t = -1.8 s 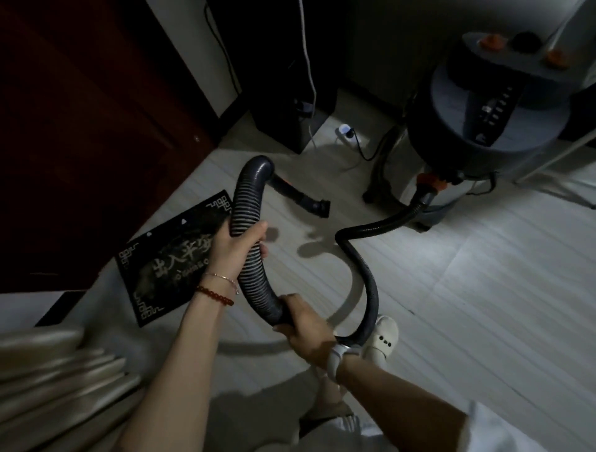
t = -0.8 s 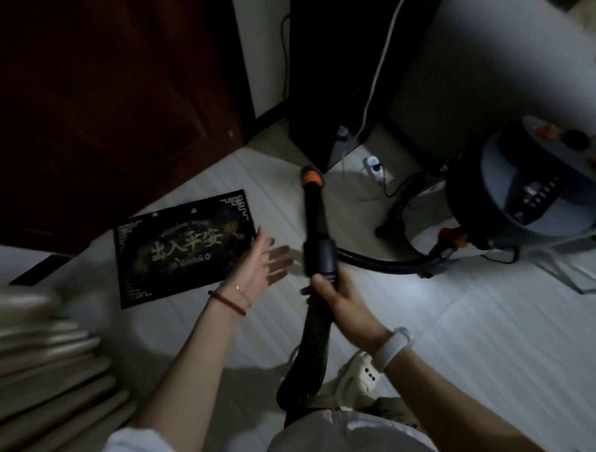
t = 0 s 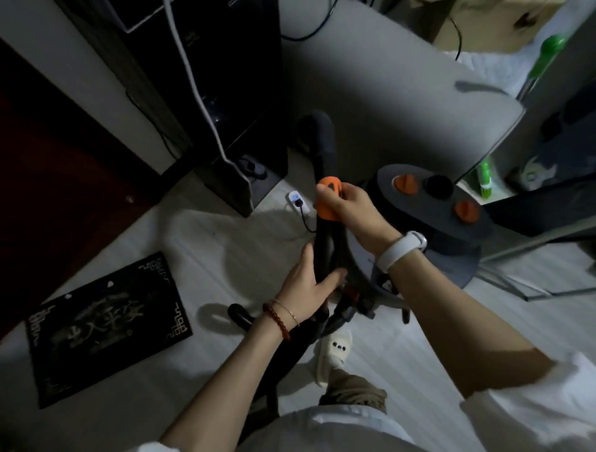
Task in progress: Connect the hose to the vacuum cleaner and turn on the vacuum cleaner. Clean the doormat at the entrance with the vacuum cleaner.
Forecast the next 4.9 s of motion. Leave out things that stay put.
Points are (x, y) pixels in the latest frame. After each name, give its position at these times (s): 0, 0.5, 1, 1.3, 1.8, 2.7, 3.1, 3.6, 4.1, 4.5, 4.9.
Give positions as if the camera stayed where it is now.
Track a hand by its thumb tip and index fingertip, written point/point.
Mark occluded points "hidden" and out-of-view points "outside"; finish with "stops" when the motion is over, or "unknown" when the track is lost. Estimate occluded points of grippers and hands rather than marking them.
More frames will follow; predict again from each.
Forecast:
black vacuum hose with orange-collared handle: (324, 247) (386, 226) (371, 206) (369, 208) (382, 211) (387, 220) (363, 226) (166, 389) outside outside (33, 386)
left hand: (343, 266)/(324, 238) (401, 224)/(391, 229) (381, 198)/(380, 200) (379, 200)/(377, 202) (392, 205)/(388, 204) (398, 214)/(397, 215) (368, 217)/(372, 224) (141, 358)/(152, 351) outside outside outside
right hand: (313, 186)/(315, 196) (386, 176)/(375, 178) (428, 179)/(418, 170) (408, 185)/(400, 174) (466, 194)/(456, 187) (457, 215)/(455, 209) (428, 227)/(424, 219) (185, 435)/(195, 415) outside outside (17, 396)/(36, 368)

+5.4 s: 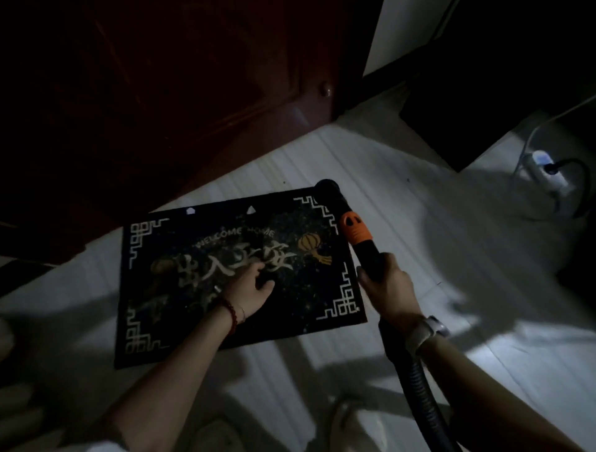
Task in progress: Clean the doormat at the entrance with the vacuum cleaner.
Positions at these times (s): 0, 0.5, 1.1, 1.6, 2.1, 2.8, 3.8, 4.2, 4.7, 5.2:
black vacuum hose with orange-collared handle: (372, 263) (359, 257) (366, 255) (393, 279) (367, 228) (396, 291) (402, 294) (361, 221) (354, 229) (306, 220)
black doormat with gold lettering: (237, 270) (228, 269) (231, 265) (234, 259) (237, 258) (241, 241) (242, 236) (241, 236) (241, 238) (243, 240)
left hand: (273, 278)/(264, 262) (293, 296)/(289, 254) (295, 281)/(288, 243) (297, 271)/(287, 234) (316, 309)/(311, 267) (325, 279)/(316, 239) (315, 281)/(304, 240) (304, 280)/(303, 242) (302, 279)/(286, 236) (298, 280)/(286, 236)
right hand: (357, 267)/(370, 262) (338, 251)/(349, 231) (349, 246)/(361, 225) (373, 273)/(381, 250) (349, 218)/(359, 199) (374, 282)/(386, 259) (382, 283)/(395, 262) (343, 207)/(353, 196) (344, 231)/(355, 223) (299, 226)/(309, 218)

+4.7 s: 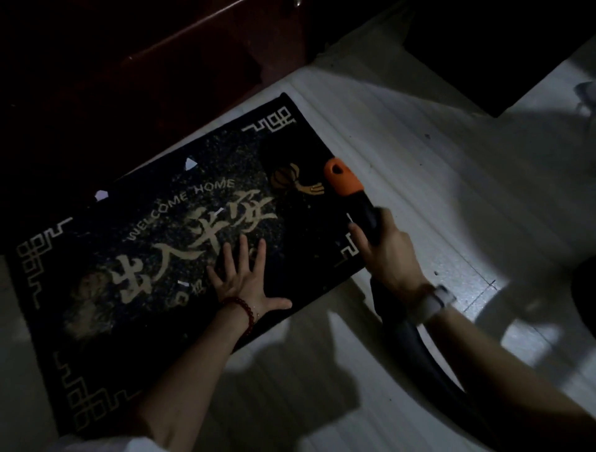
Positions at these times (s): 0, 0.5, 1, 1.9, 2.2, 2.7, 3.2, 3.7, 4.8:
black vacuum hose with orange-collared handle: (365, 219) (285, 212) (263, 204) (252, 224) (311, 175) (301, 163) (285, 169) (340, 176) (308, 229)
left hand: (291, 300)/(261, 237) (286, 304)/(260, 238) (275, 307)/(259, 240) (228, 312)/(190, 253) stops
right hand: (350, 224)/(364, 208) (274, 223)/(291, 208) (257, 212)/(273, 195) (243, 238)/(260, 223) (296, 179)/(316, 169) (284, 171)/(307, 164) (268, 177)/(290, 163) (320, 181)/(341, 175) (290, 242)/(305, 227)

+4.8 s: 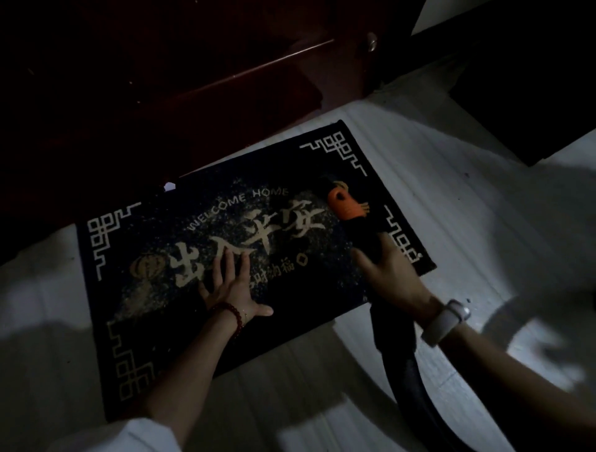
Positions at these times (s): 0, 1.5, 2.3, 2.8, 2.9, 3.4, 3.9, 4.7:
black vacuum hose with orange-collared handle: (366, 240) (358, 259) (364, 249) (352, 275) (362, 280) (351, 245) (375, 278) (420, 274)
right hand: (350, 249)/(362, 239) (327, 251)/(330, 218) (335, 240)/(340, 210) (327, 270)/(327, 236) (334, 272)/(335, 239) (321, 232)/(326, 203) (352, 266)/(355, 232) (386, 256)/(395, 234)

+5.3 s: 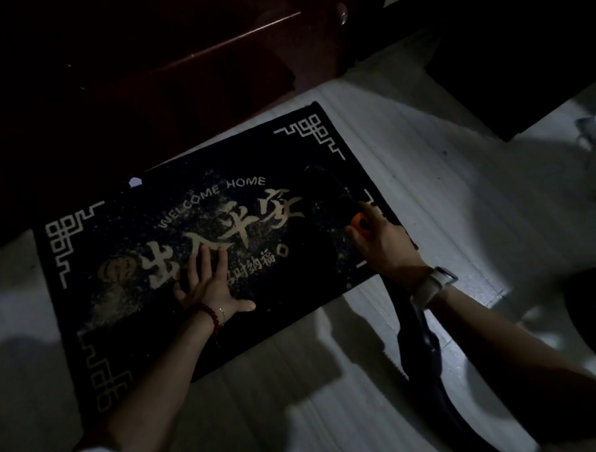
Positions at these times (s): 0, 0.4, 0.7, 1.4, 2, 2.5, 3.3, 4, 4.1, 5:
black vacuum hose with orange-collared handle: (384, 256) (380, 281) (409, 251) (397, 306) (447, 299) (462, 324) (442, 398) (473, 326) (431, 354) (415, 334)
left hand: (254, 303)/(221, 245) (255, 302)/(220, 245) (255, 302)/(221, 244) (255, 301)/(222, 244) (254, 302)/(220, 245) (258, 304)/(250, 264) (278, 324)/(272, 288) (283, 316)/(276, 281) (284, 316)/(275, 282) (250, 332)/(245, 289)
right hand: (347, 224)/(357, 197) (346, 250)/(350, 224) (374, 213)/(380, 198) (354, 276)/(353, 247) (407, 267)/(406, 241) (418, 281)/(418, 256) (390, 359)/(388, 317) (437, 277)/(441, 261) (394, 310)/(396, 284) (374, 290)/(382, 261)

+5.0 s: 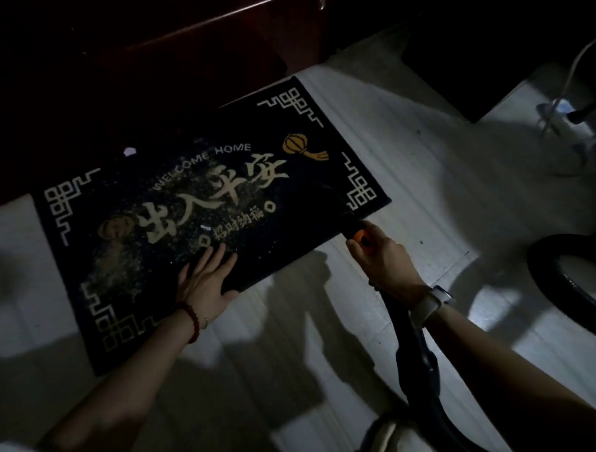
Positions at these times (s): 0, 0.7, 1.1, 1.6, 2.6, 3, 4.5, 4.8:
black vacuum hose with orange-collared handle: (384, 275) (359, 302) (362, 266) (342, 272) (302, 274) (304, 264) (316, 258) (359, 267)
left hand: (237, 285)/(233, 247) (230, 296)/(222, 256) (221, 293)/(185, 251) stops
right hand: (348, 237)/(356, 215) (319, 271)/(323, 244) (321, 227)/(331, 204) (301, 240)/(309, 215) (260, 247)/(265, 221) (259, 233)/(265, 210) (272, 229)/(279, 202) (317, 236)/(321, 213)

